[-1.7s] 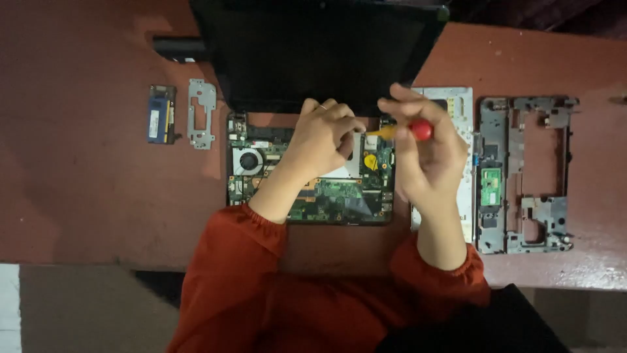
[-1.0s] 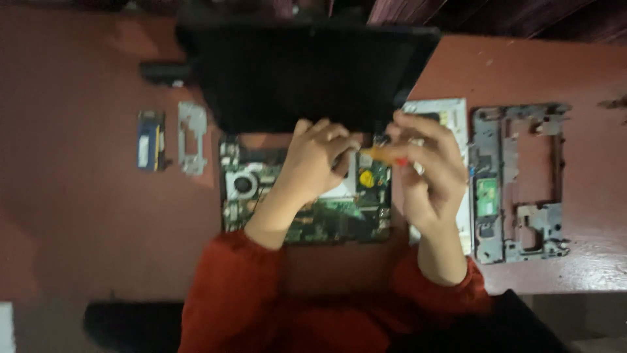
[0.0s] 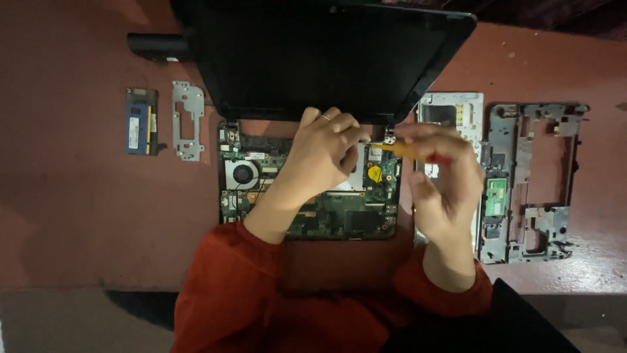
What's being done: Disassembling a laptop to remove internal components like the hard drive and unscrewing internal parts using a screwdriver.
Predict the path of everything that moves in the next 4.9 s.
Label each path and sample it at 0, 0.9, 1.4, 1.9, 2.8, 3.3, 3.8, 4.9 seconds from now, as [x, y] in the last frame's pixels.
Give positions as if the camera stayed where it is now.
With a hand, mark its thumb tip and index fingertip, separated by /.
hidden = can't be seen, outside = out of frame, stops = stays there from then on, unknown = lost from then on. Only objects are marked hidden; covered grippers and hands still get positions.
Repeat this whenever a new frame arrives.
yellow screwdriver with red cap: [407, 150] [431, 157] [422, 164] [421, 145] [432, 173] [416, 205] [401, 220] [391, 232]
left hand: [356, 145]/[361, 142] [365, 148]/[363, 145] [211, 177]/[202, 182] [158, 181]/[156, 182] [203, 201]/[196, 182] [357, 203]/[362, 170] [361, 199]/[362, 169] [360, 201]/[364, 174]
right hand: [415, 165]/[411, 144] [432, 151]/[448, 156] [421, 154]/[452, 153] [439, 136]/[434, 152] [442, 167]/[451, 161] [413, 223]/[438, 215] [389, 243]/[395, 209] [377, 248]/[381, 263]

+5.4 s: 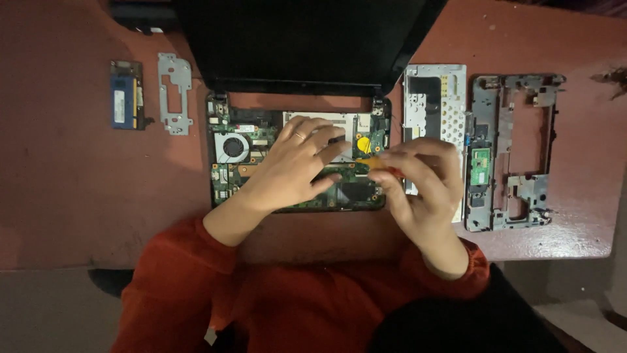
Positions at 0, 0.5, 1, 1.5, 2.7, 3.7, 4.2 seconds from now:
left hand: [339, 175]/[346, 147] [351, 160]/[363, 147] [369, 169]/[372, 161] [387, 176]/[382, 152] [380, 177]/[382, 163] [384, 178]/[392, 153] [385, 174]/[395, 141]
right hand: [373, 169]/[383, 155] [377, 193]/[371, 194] [375, 186]/[374, 160] [385, 171]/[389, 155] [391, 191]/[384, 177] [394, 182]/[393, 163] [389, 173]/[386, 158]

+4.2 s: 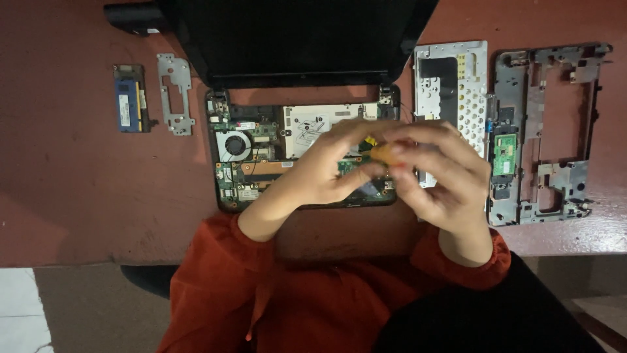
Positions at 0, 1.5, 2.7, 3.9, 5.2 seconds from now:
yellow screwdriver with red cap: [386, 155] [449, 139] [275, 122] [246, 138] [246, 148]
left hand: [389, 170]/[399, 134] [353, 143]/[350, 147] [148, 153]/[152, 155] [266, 153]/[276, 132] [293, 152]/[291, 141]
right hand: [391, 169]/[388, 153] [445, 142]/[477, 121] [304, 123]/[302, 99] [291, 157]/[262, 144] [279, 155]/[260, 132]

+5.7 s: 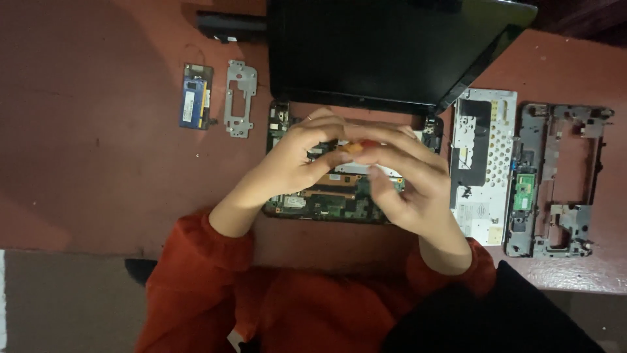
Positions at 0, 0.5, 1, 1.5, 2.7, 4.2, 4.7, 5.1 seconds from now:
yellow screwdriver with red cap: [353, 148] [365, 151] [486, 196] [465, 176] [468, 172] [448, 201] outside outside
hard drive in metal caddy: [370, 163] [370, 163] [370, 163] [370, 163] [374, 136] [443, 158] [478, 233] [472, 208]
left hand: [356, 155]/[364, 139] [330, 126]/[337, 125] [339, 142]/[339, 129] [339, 154]/[351, 123] [349, 191]/[348, 103] [453, 159]/[479, 96] [519, 173]/[527, 138] [512, 132]/[503, 122]
right hand: [364, 164]/[351, 153] [369, 156]/[368, 144] [481, 166]/[497, 146] [433, 161]/[441, 145] [396, 141]/[402, 146] [433, 190]/[454, 168] outside outside

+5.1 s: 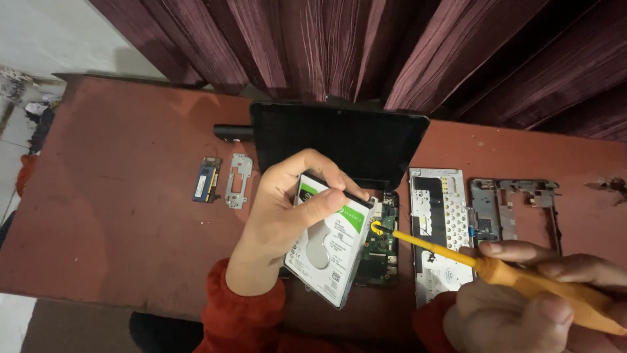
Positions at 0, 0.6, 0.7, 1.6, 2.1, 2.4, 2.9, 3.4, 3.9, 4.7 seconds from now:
yellow screwdriver with red cap: [500, 272] [491, 257] [491, 256] [467, 195] [459, 195] [458, 192] [452, 193] [450, 192] [450, 188] [444, 192]
hard drive in metal caddy: [328, 241] [331, 229] [331, 228] [324, 221] [314, 218] [316, 221] [311, 219] [311, 218] [309, 217] [305, 216]
left hand: [346, 195]/[342, 189] [346, 184]/[342, 179] [346, 183]/[342, 178] [337, 178]/[333, 174] [330, 177]/[326, 174] [330, 180]/[325, 177] [327, 178]/[323, 175] [326, 176]/[321, 175] [325, 175]/[320, 173] [319, 175]/[315, 172]
right hand: [561, 300]/[612, 285] [547, 281]/[626, 283] [546, 281]/[624, 273] [524, 197]/[539, 141] [526, 202]/[498, 167] [516, 197]/[504, 164] [535, 180]/[495, 171] [526, 199]/[501, 164] [548, 181]/[496, 171] [505, 204]/[502, 160]

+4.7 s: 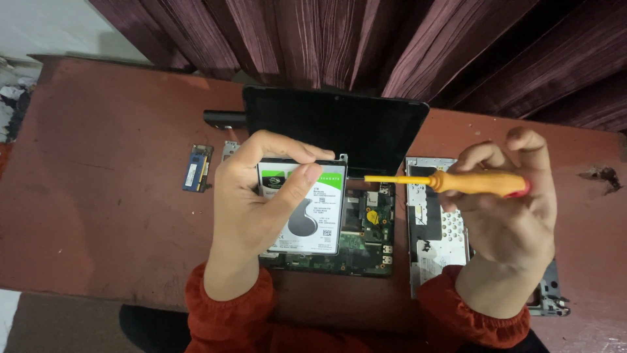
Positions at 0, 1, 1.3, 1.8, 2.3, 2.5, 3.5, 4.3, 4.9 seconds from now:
yellow screwdriver with red cap: [446, 181] [448, 182] [461, 177] [471, 202] [425, 203] [400, 204] [372, 190] [443, 213] [422, 263]
hard drive in metal caddy: [301, 207] [303, 206] [300, 202] [300, 223] [310, 220] [310, 220] [310, 220] [306, 223] [304, 212]
small silver screw: [349, 177] [352, 179] [365, 171] [373, 198] [345, 204] [320, 206] [181, 214] [195, 214] [195, 214]
left hand: [316, 164]/[311, 160] [318, 162]/[313, 157] [311, 157]/[307, 148] [310, 200]/[303, 190] [333, 217]/[334, 169] [311, 206]/[319, 196] [183, 224]/[183, 216] [316, 242]/[283, 225] [320, 236]/[314, 199]
right hand: [507, 194]/[505, 148] [493, 173]/[500, 155] [504, 173]/[513, 156] [524, 189]/[525, 179] [460, 191]/[463, 180] [430, 192]/[430, 179] [400, 176]/[394, 168] [474, 213]/[474, 210] [448, 260]/[464, 259]

